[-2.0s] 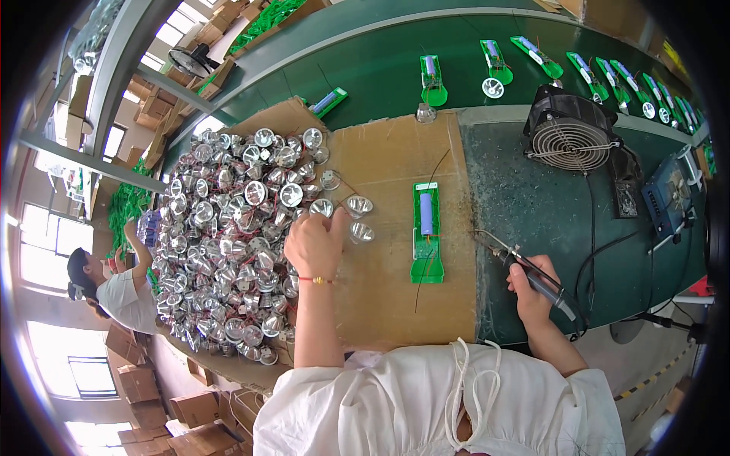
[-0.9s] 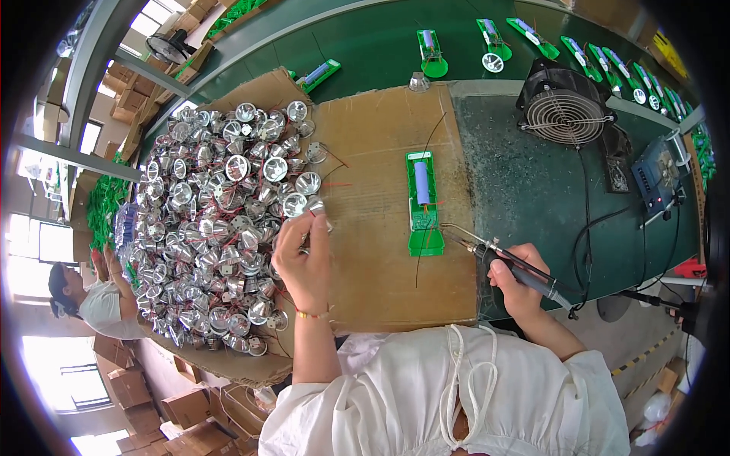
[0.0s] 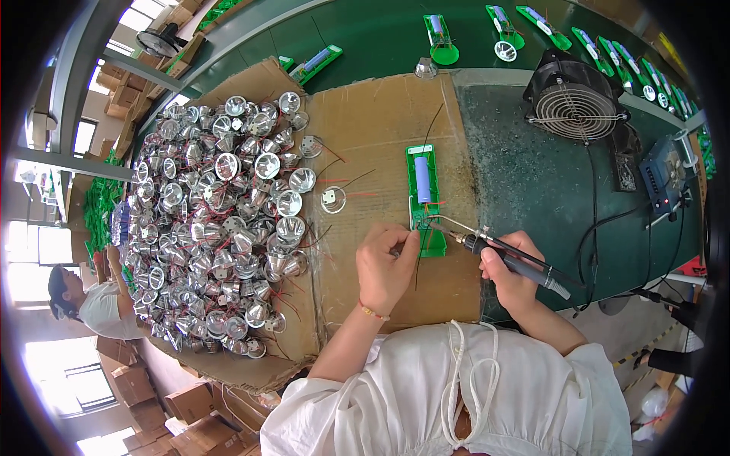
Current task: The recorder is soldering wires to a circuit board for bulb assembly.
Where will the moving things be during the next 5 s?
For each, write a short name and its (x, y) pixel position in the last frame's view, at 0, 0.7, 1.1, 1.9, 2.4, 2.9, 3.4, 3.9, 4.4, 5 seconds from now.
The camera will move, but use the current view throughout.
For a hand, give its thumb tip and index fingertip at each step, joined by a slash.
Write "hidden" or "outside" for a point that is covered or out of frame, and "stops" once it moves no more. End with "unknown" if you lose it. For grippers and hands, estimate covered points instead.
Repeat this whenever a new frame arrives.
soldering iron: (519, 263) (517, 264) (522, 267) (519, 272) (525, 267) (532, 248) (525, 248) (518, 256) (533, 240) (530, 242)
green housing with battery and circuit board: (424, 201) (424, 201) (424, 201) (424, 201) (424, 201) (427, 199) (415, 67) (424, 45) stops
green housing with battery and circuit board: (316, 64) (316, 64) (316, 64) (316, 64) (316, 64) (316, 64) (316, 64) (353, 52) (419, 157) (417, 200)
silver reflector bulb with wires: hidden hidden hidden hidden hidden (406, 277) (415, 112) (401, 73) stops
silver reflector bulb with wires: (332, 199) (332, 199) (332, 199) (332, 199) (332, 199) (332, 199) (332, 199) (332, 199) (332, 199) (349, 211)
left hand: (414, 232)/(411, 236) (415, 232)/(410, 236) (413, 230)/(409, 236) (422, 237)/(417, 239) (420, 235)/(414, 238) (409, 238)/(403, 239) (403, 93)/(399, 97) (338, 82)/(331, 54) (423, 182)/(399, 137) (365, 221)/(361, 210)
right hand: (486, 250)/(494, 248) (479, 250)/(490, 251) (494, 252)/(501, 249) (487, 258)/(497, 257) (501, 249)/(509, 248) (506, 234)/(514, 237) (506, 230)/(508, 234) (493, 240)/(501, 242) (504, 221)/(510, 223) (504, 219)/(508, 223)

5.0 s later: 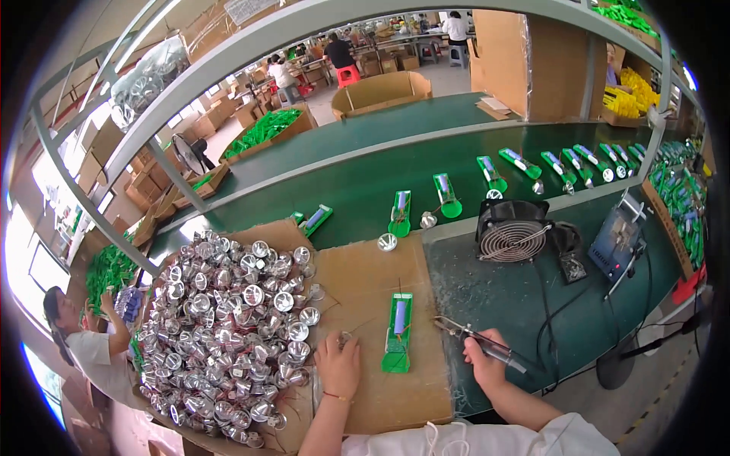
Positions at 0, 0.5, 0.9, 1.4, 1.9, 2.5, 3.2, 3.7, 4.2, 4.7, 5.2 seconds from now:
soldering iron: (493, 348) (492, 349) (471, 373) (471, 367) (478, 366) (473, 367) (477, 365) (467, 365) (484, 362) (504, 353) (492, 361)
green housing with battery and circuit board: (398, 333) (398, 333) (398, 333) (398, 333) (398, 333) (398, 333) (398, 333) (398, 333) (398, 333) (392, 299) (392, 201)
green housing with battery and circuit board: (316, 220) (316, 220) (316, 220) (316, 220) (316, 220) (316, 220) (316, 220) (316, 220) (316, 220) (316, 220) (349, 209)
silver reflector bulb with wires: (346, 340) (360, 357) (363, 361) (367, 367) (371, 373) (374, 378) (376, 384) (379, 385) (378, 383) (397, 349) (381, 228)
left hand: (358, 348)/(355, 340) (362, 343)/(361, 338) (389, 358)/(386, 357) (391, 359)/(387, 359) (376, 361)/(376, 353) (389, 360)/(385, 361) (390, 359)/(385, 363) (391, 358)/(386, 362) (391, 358)/(386, 362) (377, 329)/(376, 333) (362, 217)/(352, 222)
right hand: (468, 335)/(473, 338) (469, 337)/(475, 338) (446, 366)/(456, 364) (445, 361)/(453, 361) (452, 360)/(460, 359) (444, 362)/(453, 360) (452, 358)/(459, 356) (437, 359)/(446, 360) (460, 355)/(466, 353) (478, 343)/(485, 343) (465, 350)/(475, 348)

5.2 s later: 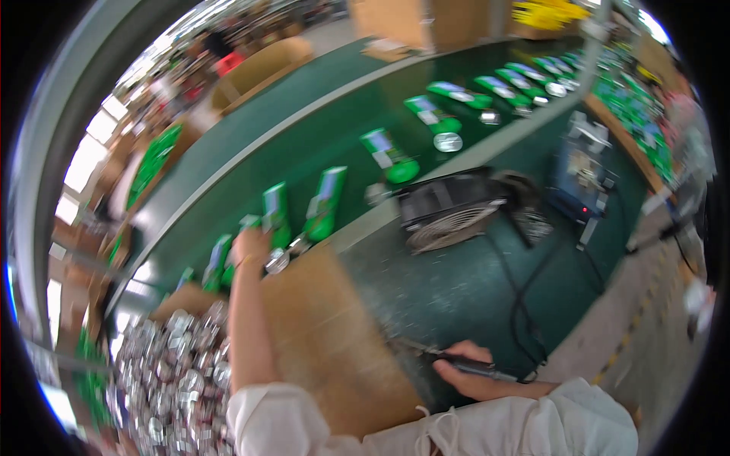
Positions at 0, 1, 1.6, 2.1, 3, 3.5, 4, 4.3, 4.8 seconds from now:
soldering iron: (470, 366) (480, 336) (483, 335) (487, 344) (452, 390) (453, 388) (464, 384) (469, 382) (476, 380)
green housing with battery and circuit board: (248, 234) (328, 371) (337, 393) stops
silver reflector bulb with wires: (255, 378) (255, 378) (258, 390) (350, 409) hidden hidden hidden hidden hidden
left hand: (268, 230)/(261, 239) (356, 355)/(315, 344) (292, 375)/(289, 375) (343, 386)/(339, 383) (368, 399)/(364, 400) (371, 397)/(367, 399) (371, 395)/(367, 396) (369, 397)/(363, 394) (373, 416)/(370, 412)
right hand: (435, 363)/(446, 356) (458, 334)/(461, 333) (455, 329)/(458, 330) (455, 338)/(458, 337) (420, 395)/(429, 386) (420, 391)/(430, 385) (431, 386)/(440, 379) (435, 385)/(444, 379) (442, 381)/(451, 374)

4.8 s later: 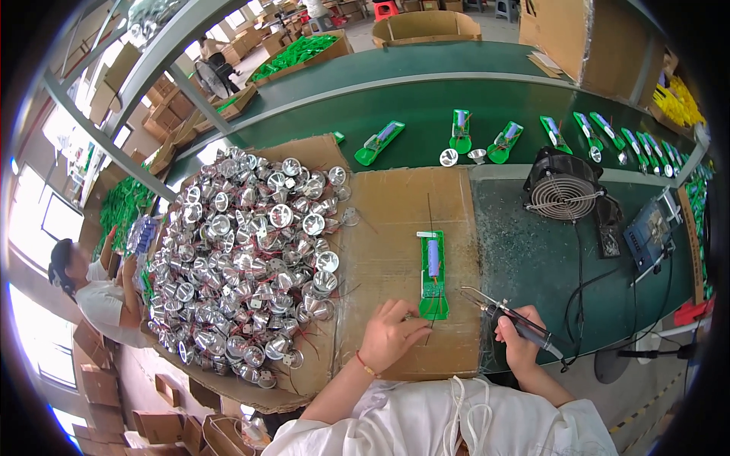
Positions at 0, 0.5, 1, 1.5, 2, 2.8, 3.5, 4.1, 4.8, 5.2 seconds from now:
soldering iron: (527, 329) (512, 324) (504, 323) (517, 323) (526, 316) (524, 315) (529, 314) (524, 323) (529, 308) (534, 310)
green housing with battery and circuit board: (433, 275) (433, 275) (433, 275) (433, 275) (433, 275) (443, 271) (446, 224) (455, 139) stops
green housing with battery and circuit board: (379, 142) (379, 142) (379, 142) (379, 142) (379, 142) (379, 142) (379, 142) (415, 131) (429, 255) (429, 269)
silver reflector bulb with wires: hidden hidden (413, 335) (413, 335) (408, 333) (408, 333) (426, 295) (438, 162) stops
left hand: (424, 327)/(424, 321) (424, 303)/(418, 306) (425, 307)/(418, 310) (425, 306)/(417, 311) (408, 241)/(398, 236) (431, 236)/(430, 233) (441, 256)/(432, 213) (417, 130)/(406, 115) (433, 278)/(419, 243) (378, 278)/(376, 261)
right hand: (502, 316)/(509, 316) (487, 315)/(495, 315) (478, 315)/(486, 314) (492, 310)/(498, 310) (504, 299)/(509, 303) (501, 299)/(508, 301) (507, 297)/(513, 299) (501, 308)/(509, 308) (508, 290)/(513, 293) (515, 290)/(519, 293)

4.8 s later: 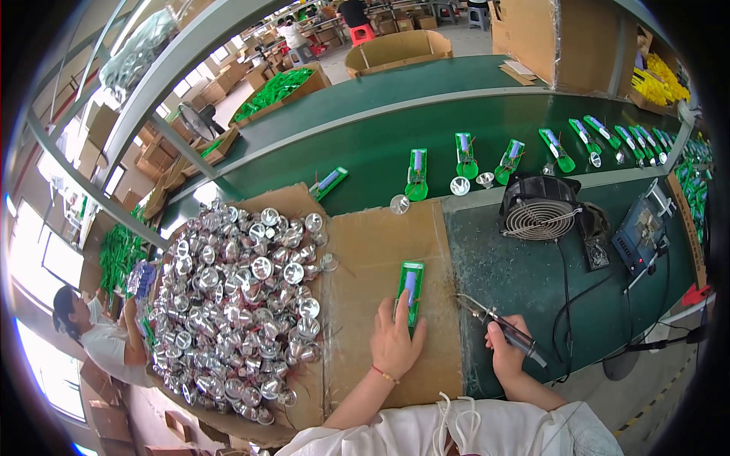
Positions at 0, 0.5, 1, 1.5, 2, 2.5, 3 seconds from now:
soldering iron: (516, 337) (522, 339) (522, 339) (517, 341) (494, 358) (480, 359) (485, 360)
silver reflector bulb with wires: (328, 262) (328, 262) (321, 258) (388, 336) (391, 357) stops
left hand: (416, 317)/(399, 285) (365, 318)/(360, 303) (345, 268)/(346, 255) (388, 304)/(385, 306) (396, 330)/(393, 330) stops
right hand: (493, 322)/(499, 324) (500, 321)/(505, 323) (499, 321)/(504, 324) (493, 324)/(499, 326) (468, 350)/(477, 346) (452, 351)/(463, 349) (458, 348)/(468, 348)

